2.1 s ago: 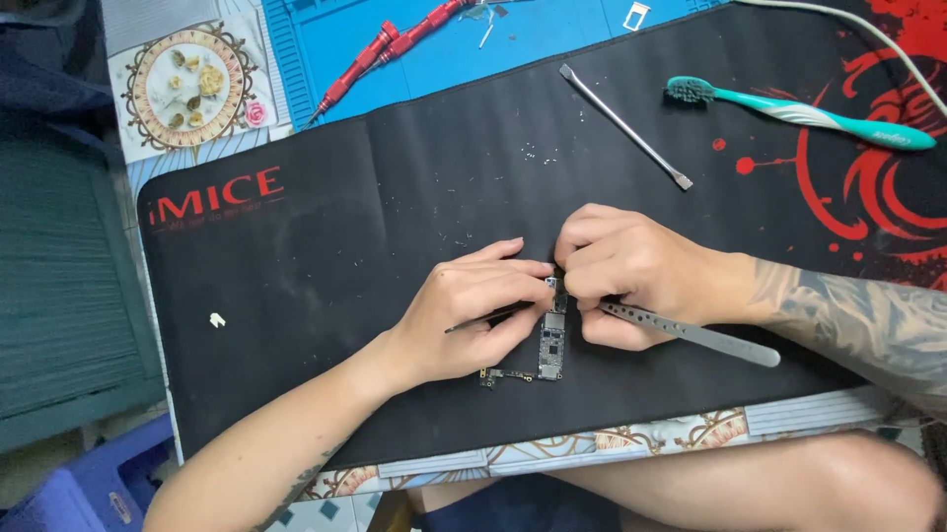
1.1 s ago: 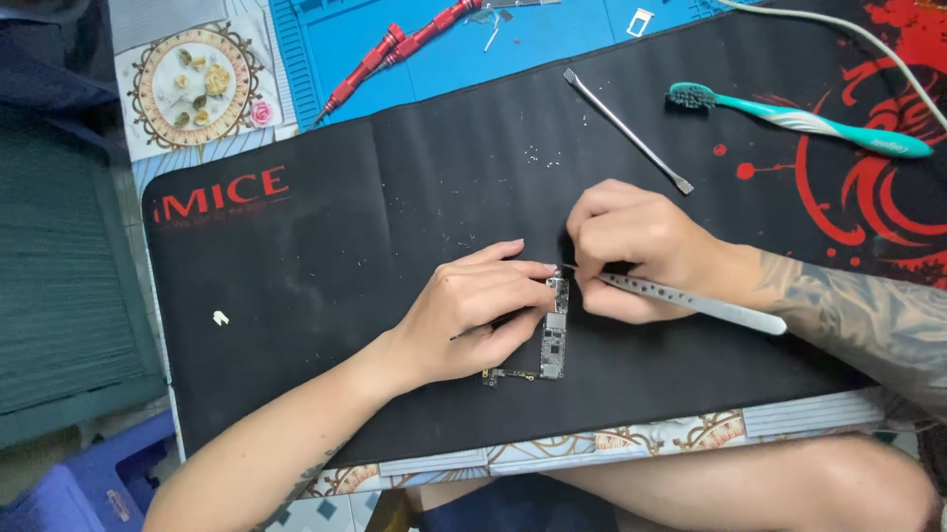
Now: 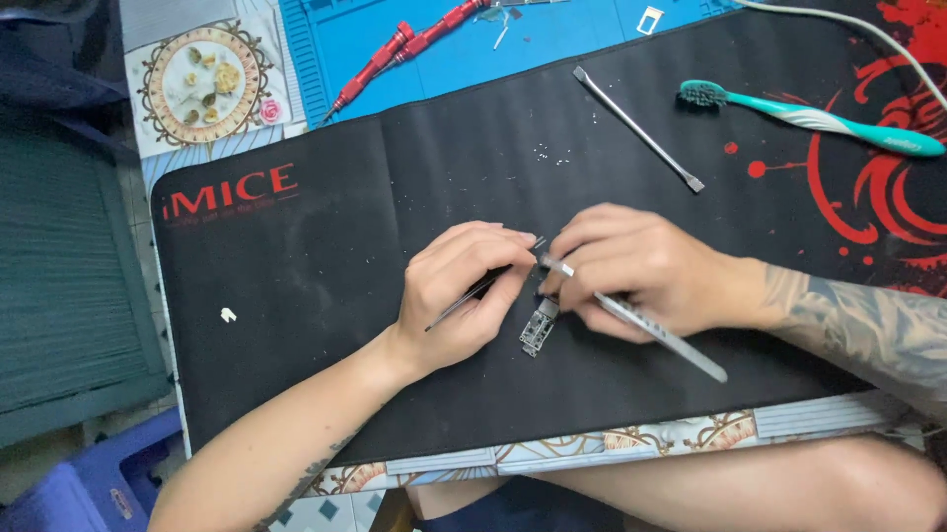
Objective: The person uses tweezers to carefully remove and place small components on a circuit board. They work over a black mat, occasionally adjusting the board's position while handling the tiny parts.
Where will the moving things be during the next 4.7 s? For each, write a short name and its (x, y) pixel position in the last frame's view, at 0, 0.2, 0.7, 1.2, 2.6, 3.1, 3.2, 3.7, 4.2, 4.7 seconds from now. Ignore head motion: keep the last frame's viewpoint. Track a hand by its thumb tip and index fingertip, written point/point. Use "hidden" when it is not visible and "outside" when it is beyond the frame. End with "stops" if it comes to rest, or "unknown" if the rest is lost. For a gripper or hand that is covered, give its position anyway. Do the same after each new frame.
silver perforated tweezers: (636, 318) (632, 298) (657, 259) (656, 276) (696, 264) (678, 283) (676, 282) (678, 286) (674, 292) (683, 296)
black tweezers: (479, 288) (481, 294) (485, 303) (492, 306) stops
left hand: (524, 259)/(535, 261) (523, 269)/(537, 275) (529, 277)/(545, 289) (547, 293)/(553, 289) (547, 289)/(559, 292) stops
right hand: (563, 302)/(567, 310) (566, 276)/(563, 289) (578, 235)/(547, 234) (566, 255)/(555, 253) (587, 273)/(600, 280) (582, 279)/(597, 297) (582, 279)/(597, 294) (582, 277)/(601, 296) (581, 273)/(603, 297) (585, 283)/(613, 301)

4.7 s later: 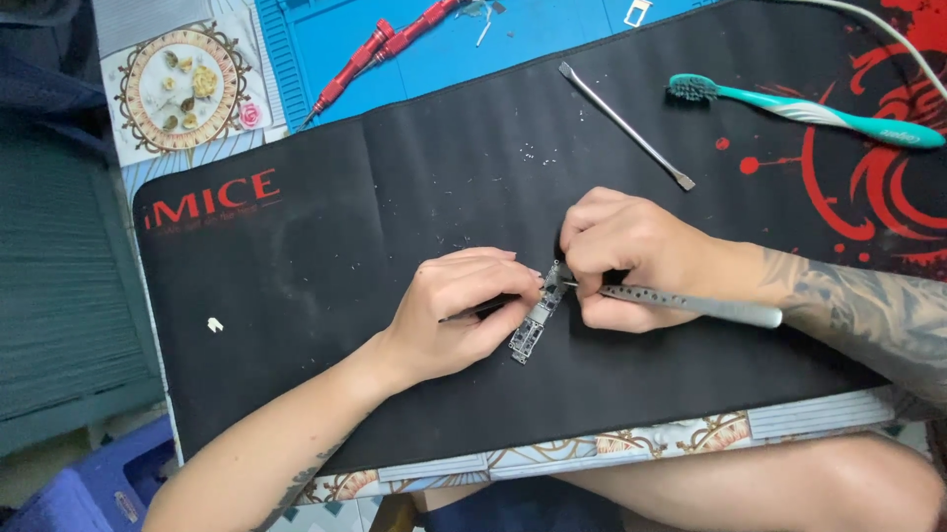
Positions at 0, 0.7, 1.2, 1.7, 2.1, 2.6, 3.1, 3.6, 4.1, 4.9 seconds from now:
silver perforated tweezers: (673, 301) (676, 298) (672, 260) (664, 242) (676, 234) (667, 250) stops
right hand: (573, 289)/(601, 306) (574, 293)/(602, 306) (586, 292)/(594, 297) (572, 272)/(569, 271) (584, 276)/(603, 280) (581, 281)/(599, 289) (579, 281)/(600, 292) (579, 279)/(604, 291) (581, 285)/(604, 293) (579, 271)/(600, 285)

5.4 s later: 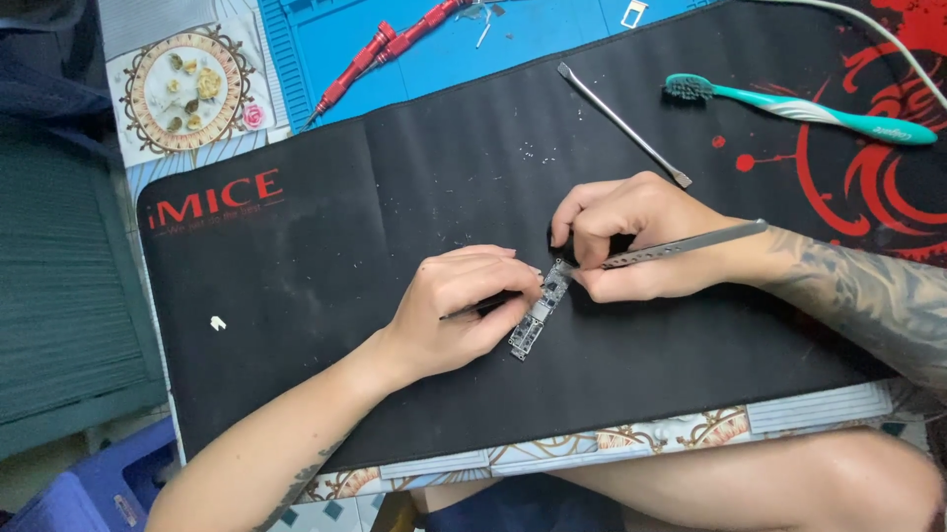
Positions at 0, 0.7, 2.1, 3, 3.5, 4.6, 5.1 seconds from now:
small phone circuit board: (540, 310) (540, 310) (546, 303) (534, 300) (544, 291) stops
silver perforated tweezers: (667, 248) (671, 246) (622, 289) (588, 327) (648, 242) (662, 279) (662, 272)
black tweezers: (481, 306) (481, 306) (463, 320) (459, 291) (475, 311) (486, 317) (486, 317)
left hand: (528, 292)/(542, 296) (525, 290)/(543, 294) (542, 307)/(536, 303) (502, 265)/(504, 257) (537, 297)/(537, 301) (538, 312)/(537, 320) (531, 310)/(532, 327)
right hand: (578, 268)/(599, 282) (581, 274)/(602, 285) (560, 300)/(547, 290) (529, 342)/(541, 303) (564, 232)/(557, 226) (592, 328)/(619, 320) (588, 320)/(611, 315)

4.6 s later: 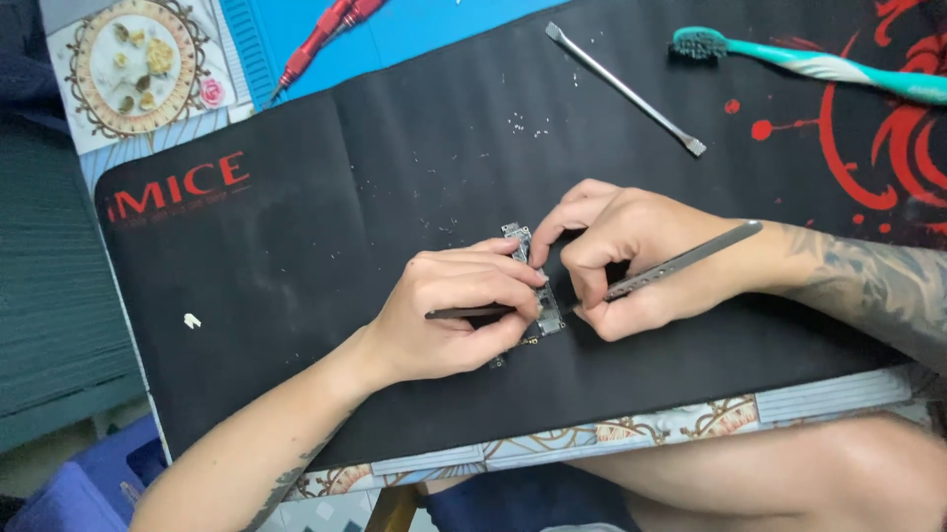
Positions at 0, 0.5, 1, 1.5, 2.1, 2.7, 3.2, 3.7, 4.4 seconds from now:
right hand: (590, 322)/(619, 313) (585, 313)/(610, 307) (581, 317)/(614, 309) (581, 325)/(615, 318) (579, 328)/(611, 316) (577, 316)/(610, 309) (582, 316)/(610, 308) (579, 314)/(609, 302) (579, 303)/(609, 295)

